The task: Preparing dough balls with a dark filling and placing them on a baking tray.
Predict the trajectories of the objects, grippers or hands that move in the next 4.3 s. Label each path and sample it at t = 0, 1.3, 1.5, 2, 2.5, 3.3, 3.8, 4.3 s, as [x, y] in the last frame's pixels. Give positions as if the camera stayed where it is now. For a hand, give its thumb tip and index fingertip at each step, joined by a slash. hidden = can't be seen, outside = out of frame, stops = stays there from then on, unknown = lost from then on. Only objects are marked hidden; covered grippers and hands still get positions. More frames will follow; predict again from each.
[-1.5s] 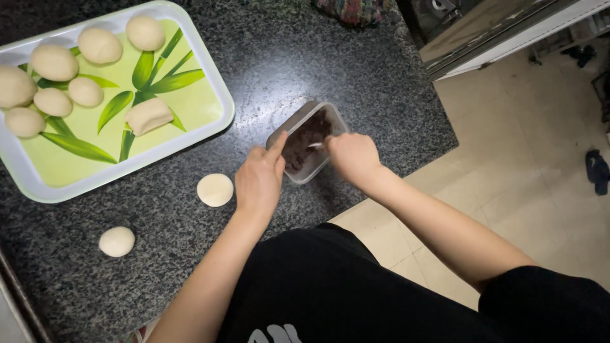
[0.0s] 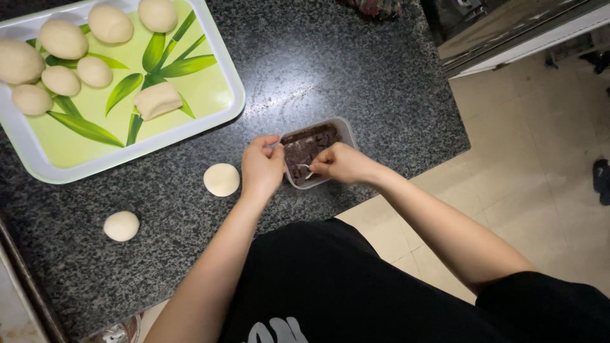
white plastic spoon: [312, 169] [323, 163] [323, 164] [326, 159] [334, 148] [328, 146] [331, 148] [342, 144]
small pale dough ball: [221, 179] [221, 179] [222, 179] [260, 171] [302, 142] [303, 141] [307, 144] [287, 137]
left hand: [280, 148]/[278, 141] [211, 194]/[203, 182] [232, 183]/[202, 168] [262, 167]/[252, 154] [318, 156]/[300, 124] [318, 144]/[300, 119] [322, 146]/[310, 122] [296, 137]/[287, 122]
right hand: [316, 170]/[316, 175] [328, 162]/[323, 167] [328, 162]/[323, 168] [330, 158]/[323, 162] [336, 152]/[336, 156] [333, 151]/[338, 164] [344, 151]/[350, 169] [356, 148]/[361, 160]

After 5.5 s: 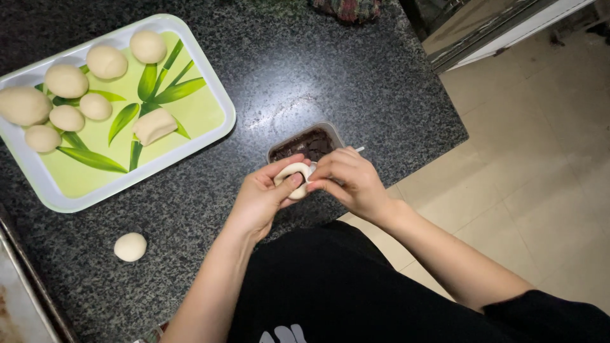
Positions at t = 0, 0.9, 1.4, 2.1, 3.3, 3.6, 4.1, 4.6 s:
small pale dough ball: [294, 180] [298, 175] [291, 176] [288, 191] [281, 192] [278, 199] [271, 193] [248, 212]
left hand: [299, 176]/[298, 156] [278, 151]/[286, 142] [270, 145]/[305, 167] [281, 150]/[292, 189] [264, 143]/[285, 201] [254, 139]/[290, 213] [241, 150]/[278, 203] [222, 163]/[252, 221]
right hand: [306, 186]/[307, 180] [305, 174]/[310, 170] [296, 181]/[299, 177] [285, 202]/[292, 197] [281, 195]/[290, 191] [280, 212]/[285, 185] [269, 200]/[280, 187] [242, 225]/[251, 210]

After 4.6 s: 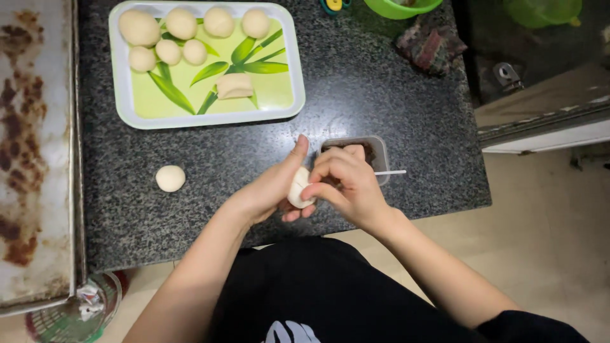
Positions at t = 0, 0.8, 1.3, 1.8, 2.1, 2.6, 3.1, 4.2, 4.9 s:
white plastic spoon: [376, 173] [376, 173] [376, 173] [376, 173] [376, 173] [376, 173] [376, 173] [374, 175] [363, 179]
small pale dough ball: [301, 188] [295, 183] [289, 188] [276, 218] [204, 201] [168, 210] [174, 220] stops
left hand: [299, 136]/[303, 196] [271, 146]/[299, 195] [268, 145]/[308, 169] [276, 172]/[291, 214] [215, 192]/[205, 194] [190, 197]/[166, 199] [193, 87]/[193, 71] [310, 158]/[301, 137] [314, 176]/[309, 135]
right hand: [300, 195]/[310, 185] [293, 195]/[309, 170] [286, 197]/[301, 179] [272, 230]/[288, 195] [262, 208]/[274, 179] [281, 178]/[290, 174] [336, 158]/[343, 159] [385, 172]/[391, 163] [359, 178]/[357, 173]

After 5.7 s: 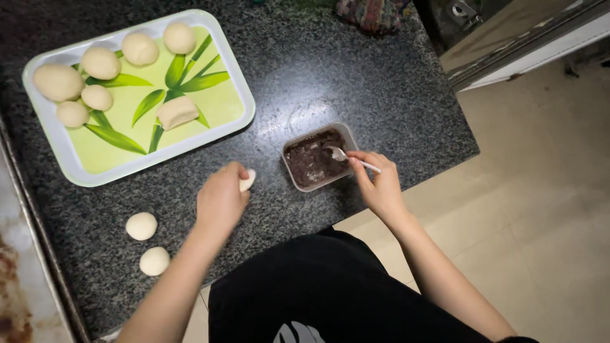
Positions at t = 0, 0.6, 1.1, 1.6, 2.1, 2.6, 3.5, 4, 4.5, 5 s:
clear plastic tub of dark filling: [319, 157] [318, 158] [323, 157] [323, 153] [323, 147] [321, 140] [322, 139] [325, 140] [328, 152] [322, 152]
white plastic spoon: [356, 160] [356, 159] [338, 158] [337, 155] [316, 159] [323, 162] [339, 156] [336, 163] [334, 158] [330, 160]
small pale dough ball: [247, 179] [235, 188] stops
left hand: [247, 199]/[246, 184] [285, 158]/[279, 154] [292, 159]/[285, 152] [293, 164]/[284, 146] [288, 158]/[279, 132] [290, 154]/[279, 127] [293, 159]/[279, 131] [300, 155]/[286, 125] [302, 157]/[291, 132] [291, 158]/[278, 139]
right hand: [353, 160]/[346, 157] [353, 163]/[352, 153] [333, 162]/[333, 148] [335, 160]/[328, 137] [313, 162]/[308, 145] [322, 171]/[316, 156] [336, 162]/[333, 146] [339, 162]/[325, 155] [339, 154]/[326, 154] [333, 155]/[323, 158]

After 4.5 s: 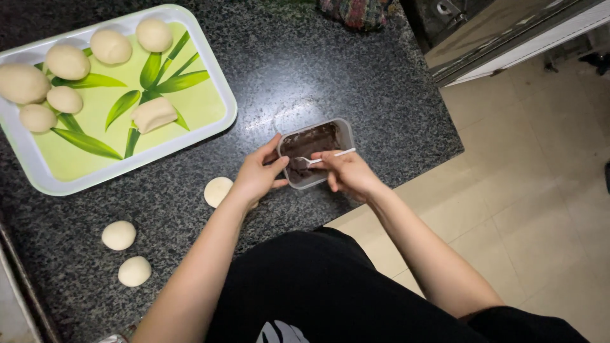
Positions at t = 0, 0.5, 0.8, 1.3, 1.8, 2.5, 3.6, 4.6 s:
white plastic spoon: [322, 159] [318, 161] [326, 157] [330, 154] [348, 143] [332, 150] [325, 159] [357, 138]
small pale dough ball: [219, 192] [219, 192] [219, 192] [228, 181] [290, 149] [300, 144] [298, 137] [288, 138]
left hand: [289, 159]/[277, 133] [278, 160]/[265, 141] [229, 175]/[222, 161] [239, 184]/[228, 182] [280, 140]/[281, 139] [318, 149]/[294, 128] [303, 142]/[292, 122] [279, 134]/[286, 125]
right hand: [327, 154]/[314, 155] [321, 156]/[310, 158] [332, 151]/[319, 154] [338, 149]/[325, 151] [355, 139]/[342, 138] [337, 149]/[323, 145] [325, 165]/[317, 147] [363, 136]/[349, 124]

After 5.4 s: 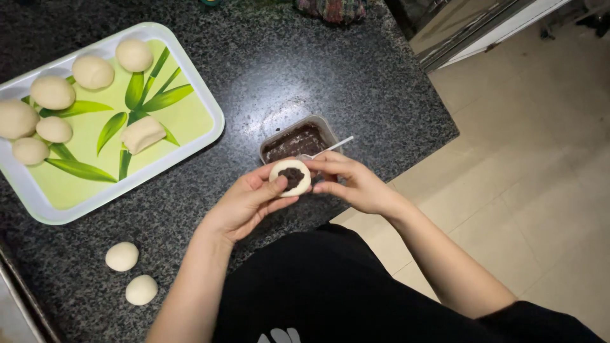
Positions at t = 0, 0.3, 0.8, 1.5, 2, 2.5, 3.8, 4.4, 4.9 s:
small pale dough ball: [290, 178] [289, 183] [287, 183] [286, 192] [288, 179] [280, 182] [283, 183] [280, 182] [274, 201]
left hand: [283, 179]/[293, 163] [281, 183]/[291, 166] [290, 183]/[286, 165] [282, 191]/[287, 170] [283, 179]/[281, 166] [291, 186]/[279, 164] [284, 178]/[283, 165] [252, 154]/[276, 155] [265, 164]/[291, 190]
right hand: [313, 192]/[300, 165] [302, 200]/[299, 175] [299, 192]/[304, 186] [290, 205]/[299, 186] [297, 187]/[305, 182] [286, 200]/[286, 171] [286, 194]/[290, 185] [285, 186]/[294, 183] [276, 201]/[276, 195]

